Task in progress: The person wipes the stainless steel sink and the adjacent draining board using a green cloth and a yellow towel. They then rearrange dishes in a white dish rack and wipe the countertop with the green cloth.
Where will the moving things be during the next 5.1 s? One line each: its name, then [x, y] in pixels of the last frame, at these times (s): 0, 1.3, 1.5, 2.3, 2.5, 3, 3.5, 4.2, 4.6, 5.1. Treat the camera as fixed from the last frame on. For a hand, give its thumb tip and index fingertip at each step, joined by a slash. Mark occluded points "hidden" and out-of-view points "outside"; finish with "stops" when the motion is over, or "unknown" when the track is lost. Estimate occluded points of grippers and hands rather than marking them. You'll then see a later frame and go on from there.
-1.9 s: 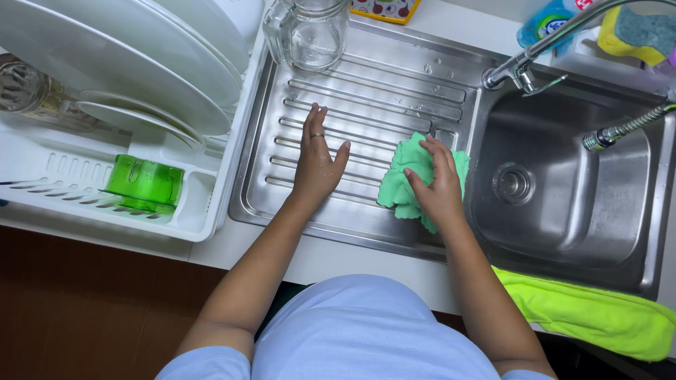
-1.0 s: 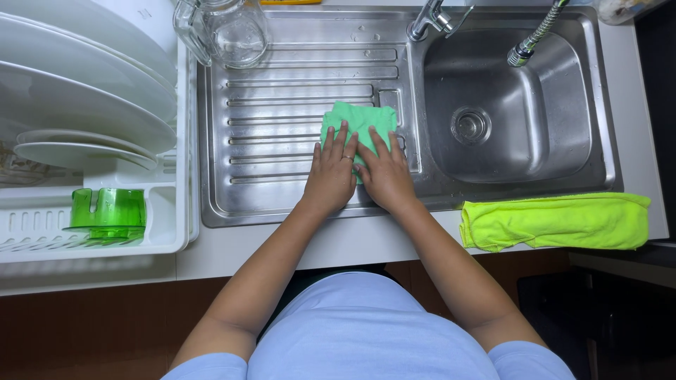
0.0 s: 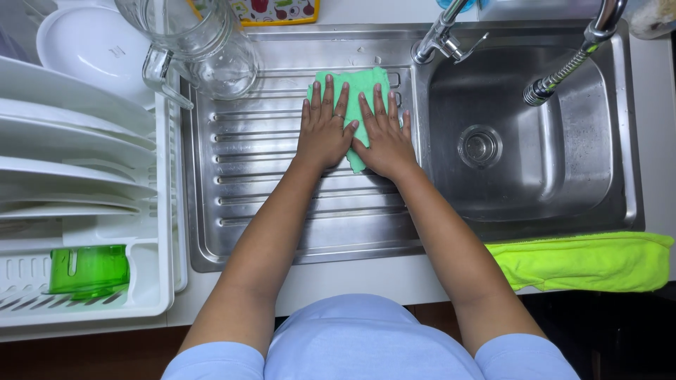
mint green cloth: [352, 109] [409, 107] [416, 141] [427, 251] [439, 272] [435, 267] stops
neon yellow towel: [581, 263] [581, 263] [581, 263] [581, 263] [581, 263] [575, 306] [556, 307] [434, 299] [391, 286] [398, 305]
left hand: [357, 121]/[345, 84] [399, 124]/[413, 86] [407, 157]/[423, 120] [415, 267]/[433, 236] [418, 269]/[436, 239] [510, 327]/[523, 294] [518, 312]/[511, 303] [393, 226]/[389, 224] [341, 220]/[333, 214] [380, 344]/[395, 301]
right hand: [352, 141]/[361, 94] [395, 133]/[423, 91] [400, 165]/[431, 127] [409, 276]/[439, 247] [441, 290]/[479, 261] [611, 307]/[665, 330] [621, 319]/[636, 326] [542, 375]/[562, 346] [463, 355]/[473, 351] outside/[504, 379]

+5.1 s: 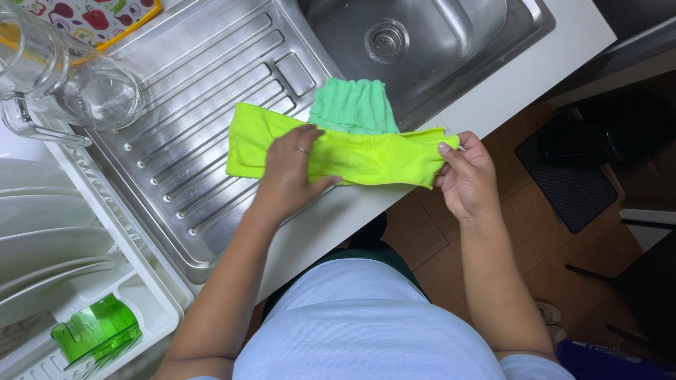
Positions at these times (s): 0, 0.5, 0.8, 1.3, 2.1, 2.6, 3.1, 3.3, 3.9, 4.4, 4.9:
mint green cloth: [353, 109] [353, 109] [353, 109] [353, 109] [353, 109] [353, 109] [353, 109] [353, 109] [353, 109] [353, 109] [367, 128]
neon yellow towel: [343, 154] [342, 150] [322, 130] [377, 71] [356, 144] [359, 140] [356, 132] [354, 137] [292, 167] [245, 176] [226, 167]
left hand: [337, 181]/[320, 132] [347, 156]/[343, 135] [319, 114]/[314, 102] outside [259, 115]/[267, 120] [281, 174]/[266, 168] [262, 95]/[257, 91] [259, 114]/[253, 105] [318, 183]/[296, 117] [208, 177]/[209, 158] [350, 165]/[352, 102]
right hand: [444, 144]/[449, 142] [373, 191]/[396, 140] [390, 174]/[394, 156] [564, 119]/[607, 97] [443, 148]/[450, 133] [403, 205]/[444, 164] [411, 206]/[429, 169] [414, 190]/[420, 178] [328, 159]/[328, 155] [350, 171]/[352, 161] [349, 162]/[363, 120]

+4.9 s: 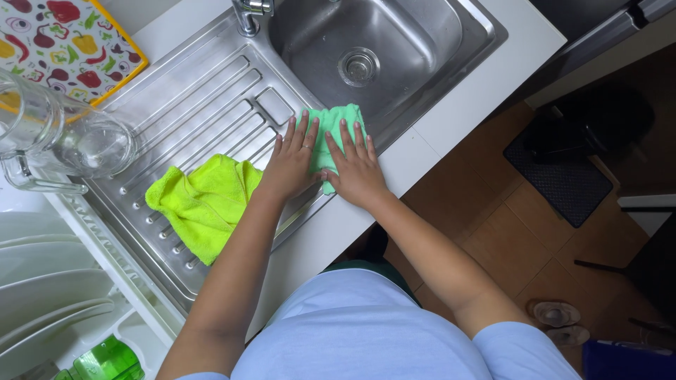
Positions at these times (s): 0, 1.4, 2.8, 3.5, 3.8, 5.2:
mint green cloth: [335, 139] [476, 22] outside outside [344, 17] outside
left hand: [324, 177]/[314, 119] [451, 67]/[465, 43] outside outside [327, 25]/[320, 29] [423, 17]/[419, 15]
right hand: [324, 175]/[329, 133] [468, 69]/[472, 31] outside [294, 36]/[288, 13] [334, 73]/[327, 78] outside

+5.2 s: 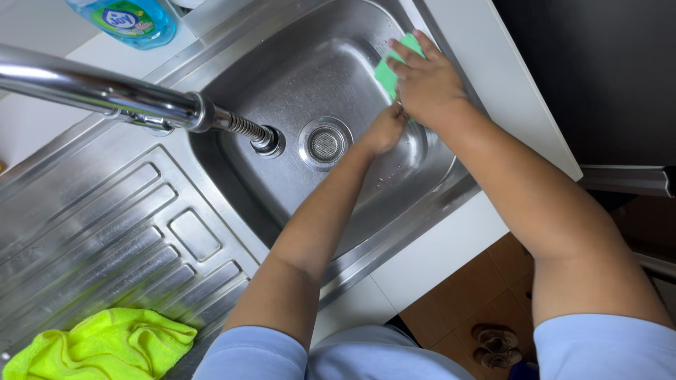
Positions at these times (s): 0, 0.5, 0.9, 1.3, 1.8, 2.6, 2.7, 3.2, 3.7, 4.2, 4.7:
mint green cloth: [395, 70] [372, 71] [393, 191] [336, 203] [301, 174] [337, 162] [346, 170] [339, 164] [333, 158] [335, 155] [348, 148]
left hand: [410, 111]/[409, 96] [388, 112]/[393, 104] [388, 208]/[385, 206] [333, 180]/[323, 173] [319, 172]/[295, 136] [322, 155]/[324, 142] [331, 153]/[333, 137] [331, 145]/[331, 130] [340, 159]/[337, 148] [331, 145]/[330, 128] [335, 132]/[339, 114]
right hand: [403, 95]/[409, 87] [388, 98]/[388, 82] [402, 209]/[408, 197] [342, 207]/[340, 192] [331, 137]/[333, 131] [349, 136]/[345, 122] [349, 135]/[338, 123] [338, 158]/[341, 149] [348, 152]/[343, 142] [347, 157]/[335, 121] [334, 158]/[336, 149]

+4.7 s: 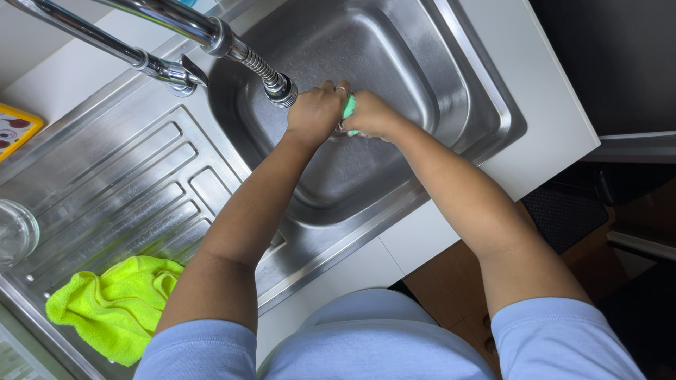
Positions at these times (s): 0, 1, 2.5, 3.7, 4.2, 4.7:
mint green cloth: [350, 111] [347, 111] [388, 258] [358, 298] stops
neon yellow towel: [116, 304] [116, 304] [116, 304] [122, 304] [115, 295] [103, 306]
left hand: [337, 106]/[341, 89] [351, 129]/[342, 103] [360, 243]/[358, 212] [107, 322]/[68, 294] [49, 339]/[35, 324] outside
right hand: [336, 132]/[338, 125] [359, 101]/[357, 94] [437, 212]/[457, 194] [151, 315]/[147, 283] [105, 327]/[112, 312] outside

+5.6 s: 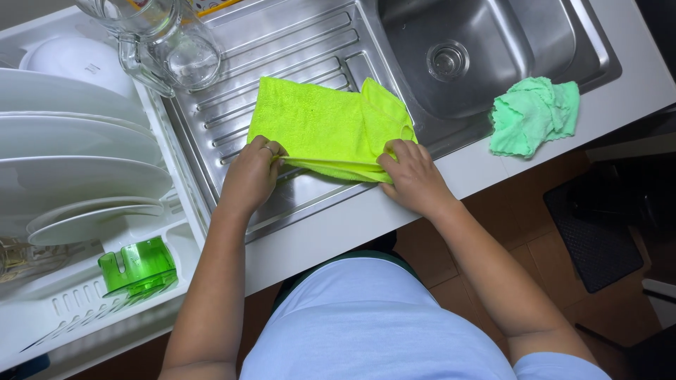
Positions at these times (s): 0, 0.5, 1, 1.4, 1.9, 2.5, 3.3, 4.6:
neon yellow towel: [331, 129] [344, 46] [334, 138] [333, 138] [339, 145] [325, 144] [325, 48] [332, 109]
left hand: [281, 162]/[281, 155] [219, 30]/[217, 24] [275, 191]/[274, 184] [270, 189]/[268, 183] [296, 161]/[289, 150] [342, 205]/[336, 184] [254, 87]/[260, 81] [353, 122]/[342, 81]
right hand: [382, 189]/[381, 165] [465, 49]/[457, 31] [401, 196]/[405, 180] [426, 182]/[421, 172] [403, 173]/[408, 160] [333, 117]/[333, 90] unknown

